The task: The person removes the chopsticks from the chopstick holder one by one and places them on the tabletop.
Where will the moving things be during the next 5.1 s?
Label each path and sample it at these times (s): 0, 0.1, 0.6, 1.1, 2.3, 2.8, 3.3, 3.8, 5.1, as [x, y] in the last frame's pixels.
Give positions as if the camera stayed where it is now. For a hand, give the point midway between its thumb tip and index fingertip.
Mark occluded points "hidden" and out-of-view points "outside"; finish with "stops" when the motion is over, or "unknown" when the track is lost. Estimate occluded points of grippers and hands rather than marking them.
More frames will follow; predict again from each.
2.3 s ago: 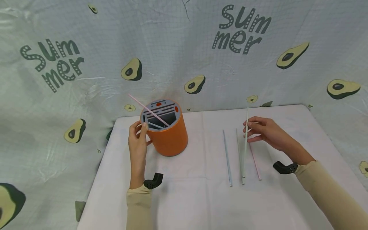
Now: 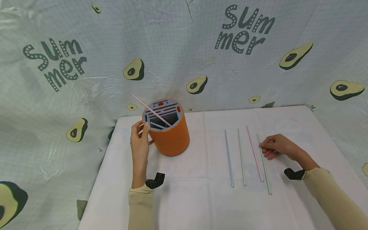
light blue chopstick: [157, 126] [157, 126] [157, 126] [157, 126] [157, 126] [157, 126] [157, 126] [157, 126] [187, 93]
right hand: [258, 147] [258, 146] [253, 135] [238, 125] [184, 119] [165, 124] [158, 130] [159, 131] [185, 88]

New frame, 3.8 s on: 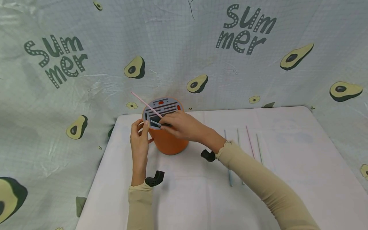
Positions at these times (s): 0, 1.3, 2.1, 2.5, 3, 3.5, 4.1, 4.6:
light blue chopstick: [158, 124] [188, 93] [223, 96] [231, 122] [249, 138] [265, 151] [277, 160] [274, 162]
right hand: [159, 129] [186, 87] [227, 83] [237, 100] [246, 120] [258, 134] [266, 144] [266, 148]

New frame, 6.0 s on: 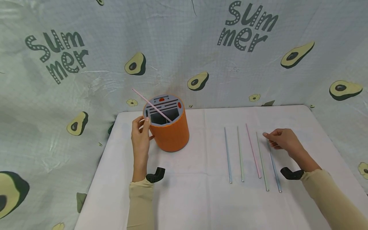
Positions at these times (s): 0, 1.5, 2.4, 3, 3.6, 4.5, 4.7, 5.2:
pink chopstick: [152, 105] [152, 105] [152, 105] [152, 105] [155, 103] [166, 92] [173, 85] [193, 76]
right hand: [263, 137] [188, 105] [158, 109] [153, 112] [154, 109] [162, 95] [168, 86] [189, 74]

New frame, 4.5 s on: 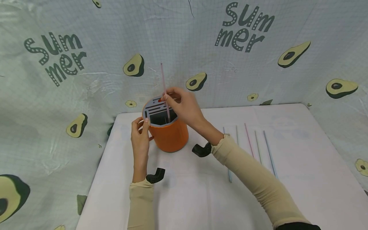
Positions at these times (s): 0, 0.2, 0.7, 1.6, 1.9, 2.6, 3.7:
pink chopstick: [165, 93] [171, 86] [191, 77] [210, 105] [211, 120] [210, 144] [209, 150]
right hand: [161, 96] [167, 87] [187, 75] [207, 100] [208, 114] [206, 139] [207, 146]

